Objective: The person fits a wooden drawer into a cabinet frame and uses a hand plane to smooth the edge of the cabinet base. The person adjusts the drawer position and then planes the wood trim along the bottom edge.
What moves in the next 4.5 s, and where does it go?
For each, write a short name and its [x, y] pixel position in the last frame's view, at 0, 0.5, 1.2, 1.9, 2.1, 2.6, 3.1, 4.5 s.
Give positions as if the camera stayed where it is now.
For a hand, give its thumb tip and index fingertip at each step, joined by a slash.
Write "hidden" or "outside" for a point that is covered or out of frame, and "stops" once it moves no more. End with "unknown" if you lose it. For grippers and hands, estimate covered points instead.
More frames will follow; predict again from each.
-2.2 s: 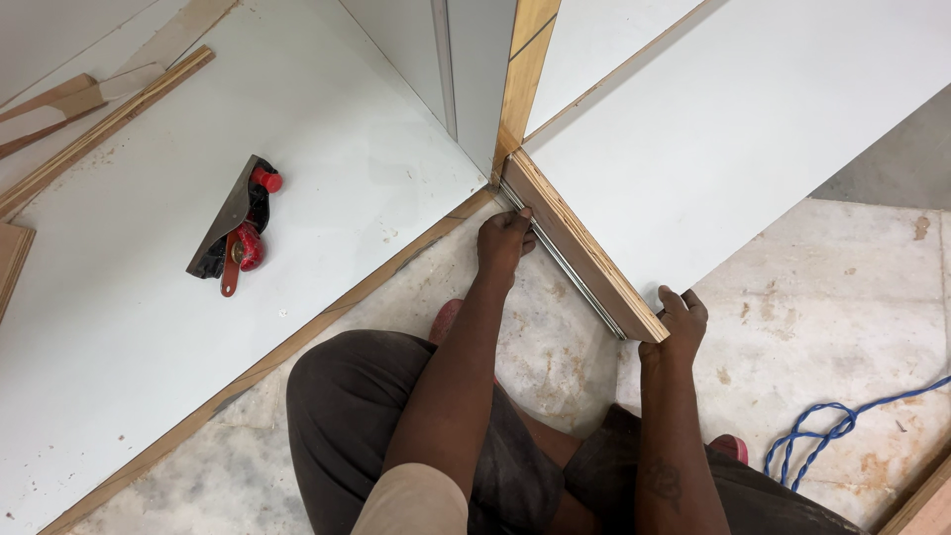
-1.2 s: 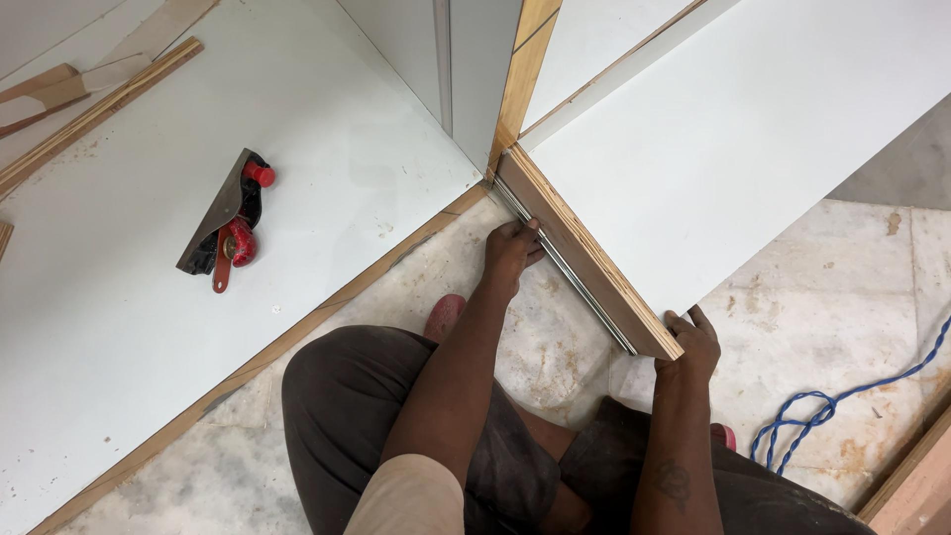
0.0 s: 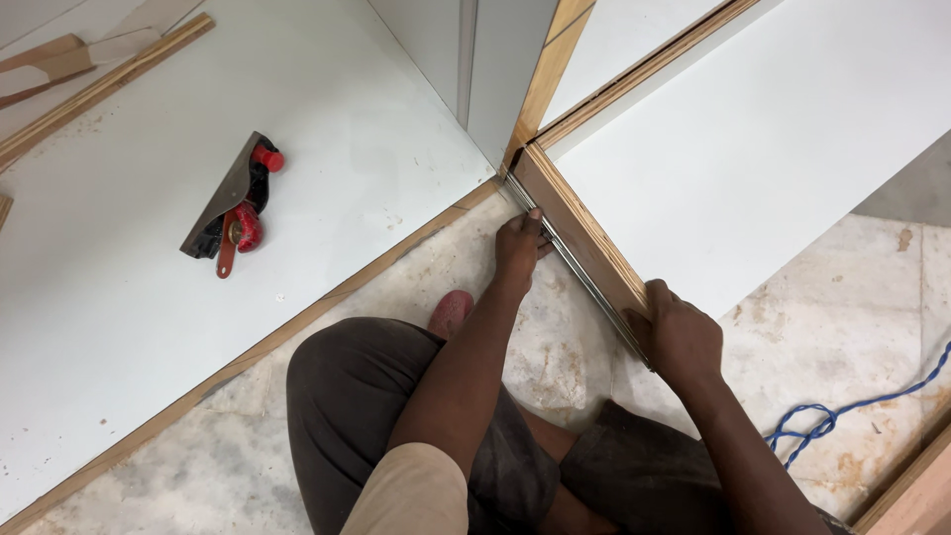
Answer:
white plywood drawer: [750, 156] [777, 172] [787, 198] [804, 206] [806, 205] [841, 194] [837, 204] [881, 121]
left hand: [538, 212]/[545, 215] [537, 211]/[545, 214] [559, 229]/[508, 167] [554, 235]/[523, 211] [557, 239]/[538, 215] [594, 307]/[590, 320] [593, 316]/[596, 313] [748, 231]/[723, 135]
right hand: [626, 313]/[650, 306] [656, 342]/[679, 339] [686, 368]/[707, 359] [675, 356]/[695, 350] [663, 359]/[682, 338] [668, 349]/[692, 305] [671, 340]/[698, 320] [855, 285]/[915, 236]

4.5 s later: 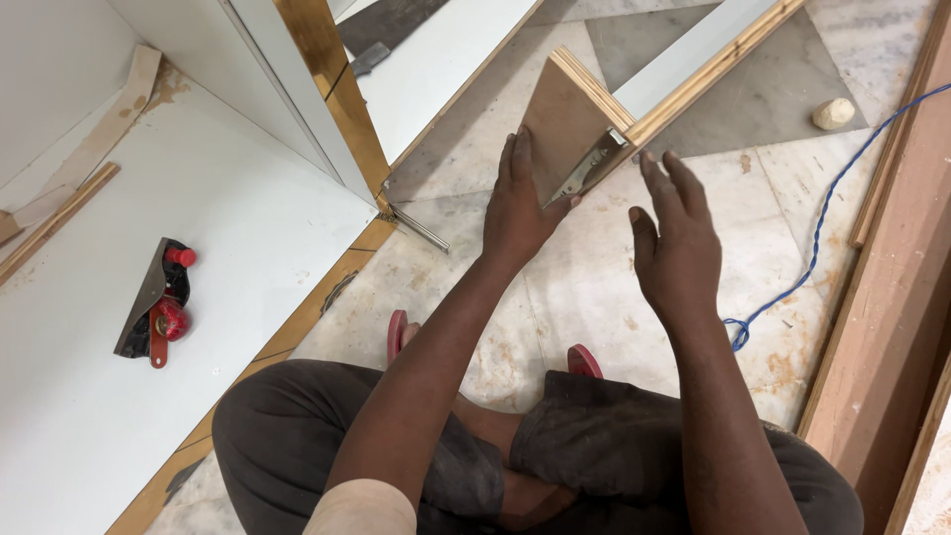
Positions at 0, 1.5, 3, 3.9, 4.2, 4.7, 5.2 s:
white plywood drawer: [654, 82] [664, 338] stops
red and black hand plane: [159, 302] [159, 302] [159, 302] [159, 302] [159, 302] [159, 302] [194, 296]
left hand: [576, 200]/[518, 131] [417, 261]/[401, 248] [305, 307]/[344, 281] [266, 396]/[285, 368] [243, 432]/[254, 396] [184, 387]/[154, 367] [236, 316]/[190, 314]
right hand: [636, 212]/[649, 159] [501, 292]/[502, 277] [403, 285]/[370, 244] [381, 335]/[332, 314] [384, 356]/[344, 345] [454, 326]/[456, 312] [409, 327]/[415, 309]

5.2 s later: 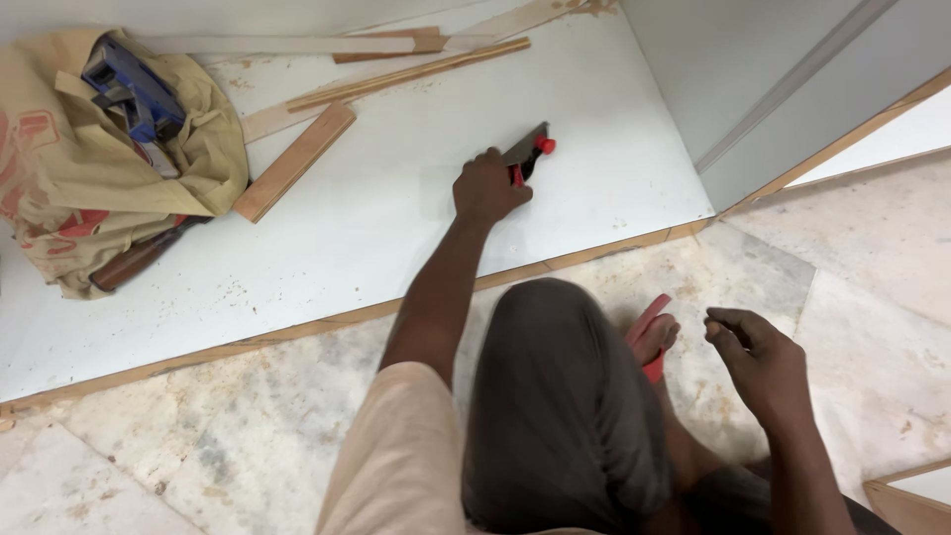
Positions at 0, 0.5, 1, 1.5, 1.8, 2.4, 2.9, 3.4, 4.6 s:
red and black hand plane: [520, 158] [585, 158] [615, 253] [630, 247] [605, 254] [590, 264] [440, 283] [601, 256] [530, 264]
left hand: [528, 194]/[495, 166] [621, 198]/[592, 193] [611, 297]/[598, 251] [632, 275]/[613, 239] [600, 285]/[584, 248] [593, 292]/[575, 250] [439, 313]/[421, 272] [588, 262]/[581, 232] [523, 279]/[509, 252]
right hand: [709, 326]/[714, 313] [560, 212]/[614, 140] [633, 271]/[615, 231] [637, 272]/[627, 224] [628, 274]/[608, 234] [615, 281]/[591, 243] [470, 306]/[448, 266] [613, 276]/[596, 232] [548, 287]/[528, 244]

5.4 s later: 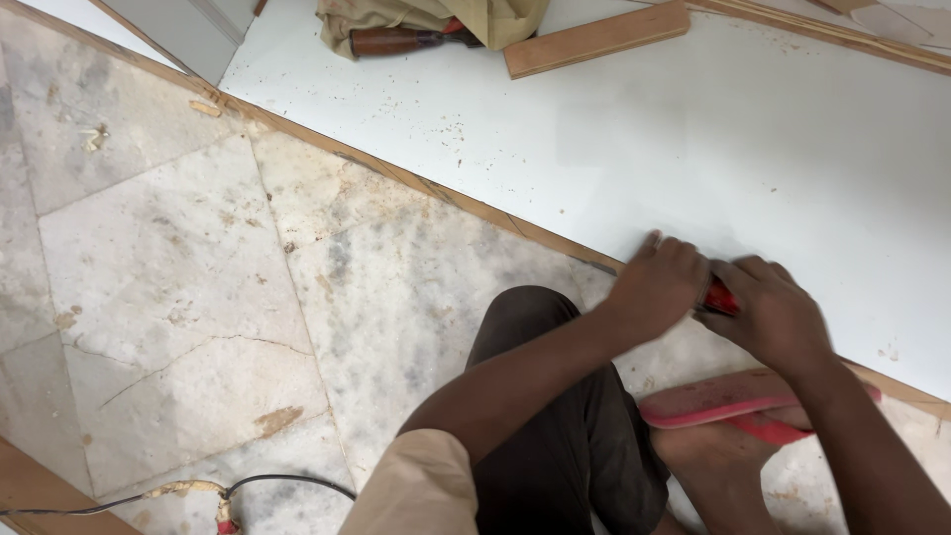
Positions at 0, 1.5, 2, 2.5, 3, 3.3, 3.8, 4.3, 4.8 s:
red and black hand plane: [707, 291] [484, 209] [791, 352] outside outside outside outside outside outside
left hand: [682, 284]/[686, 264] [478, 230]/[473, 184] [750, 344]/[742, 267] [925, 473]/[934, 429] [940, 450]/outside outside [947, 399]/outside [936, 427]/outside outside
right hand: [699, 318]/[711, 267] [488, 237]/[492, 181] [780, 370]/[782, 339] outside outside/[949, 416] outside [947, 417]/outside outside outside

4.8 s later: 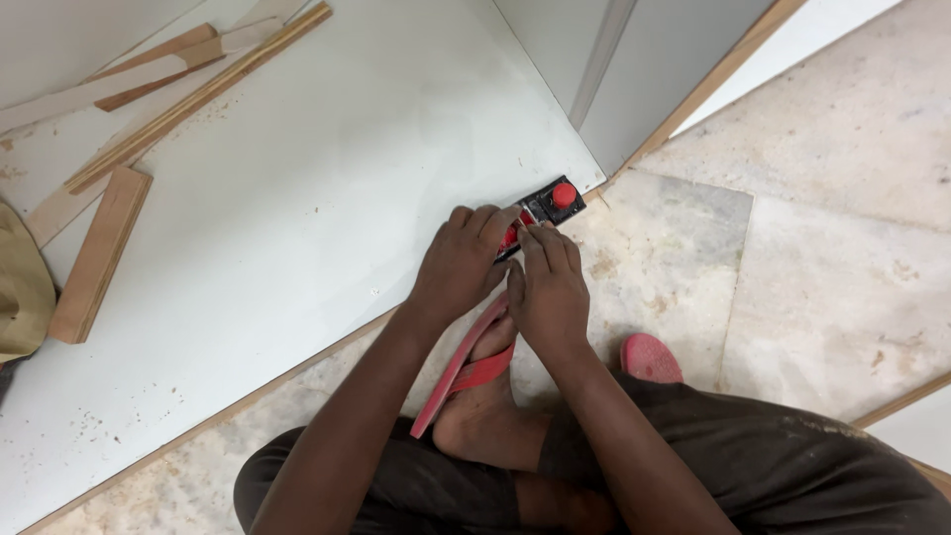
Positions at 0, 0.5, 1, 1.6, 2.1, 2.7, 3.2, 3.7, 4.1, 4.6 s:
red and black hand plane: [526, 220] [535, 214] [541, 213] [457, 276] [523, 233] [515, 244] [534, 227] [495, 254] [500, 255] [538, 232]
left hand: [507, 266]/[517, 207] [516, 259]/[526, 203] [519, 261]/[532, 204] [429, 322]/[438, 268] [495, 280]/[509, 223] [489, 293]/[503, 232] [501, 278]/[519, 219] [470, 298]/[481, 230] [473, 304]/[485, 235] [503, 280]/[522, 211]
right hand: [518, 266]/[524, 231] [525, 262]/[533, 225] [528, 263]/[539, 224] [452, 326]/[453, 288] [527, 266]/[531, 227] [501, 280]/[517, 255] [520, 257]/[535, 234] [483, 285]/[499, 264] [489, 292]/[503, 266] [523, 259]/[539, 239]

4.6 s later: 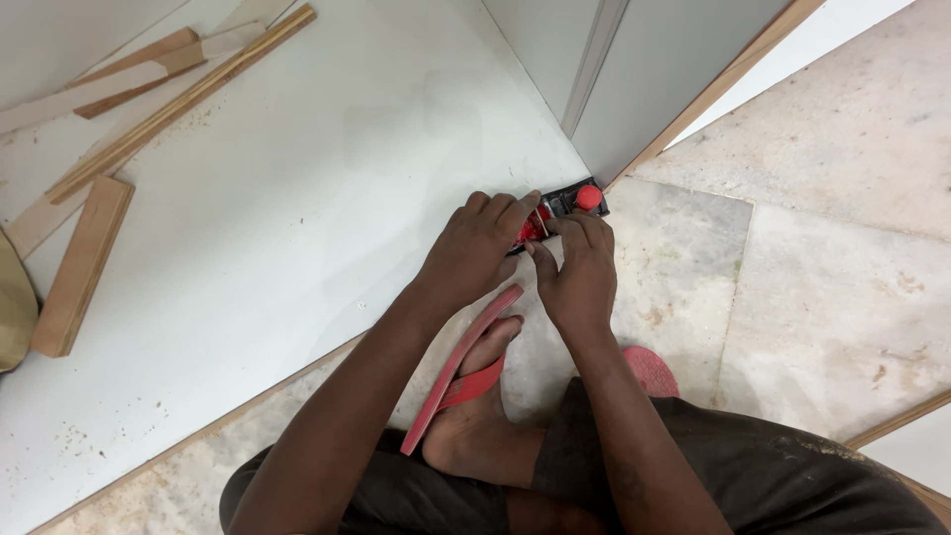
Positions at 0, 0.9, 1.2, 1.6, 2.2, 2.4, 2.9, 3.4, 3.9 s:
red and black hand plane: [548, 217] [480, 259] [486, 251] [526, 228] [531, 211] [530, 206] [378, 293] [408, 328] [419, 326]
left hand: [511, 266]/[532, 195] [457, 293]/[471, 234] [451, 292]/[472, 230] [490, 268]/[510, 207] [495, 253]/[519, 189] [500, 249]/[519, 181] [389, 340]/[360, 289] [421, 377]/[384, 321] [435, 378]/[397, 321]
right hand: [532, 245]/[549, 224] [478, 284]/[489, 267] [483, 274]/[493, 260] [520, 253]/[530, 241] [524, 237]/[537, 219] [523, 233]/[535, 217] [571, 213]/[618, 173] [546, 212]/[601, 161] [545, 223]/[589, 159]

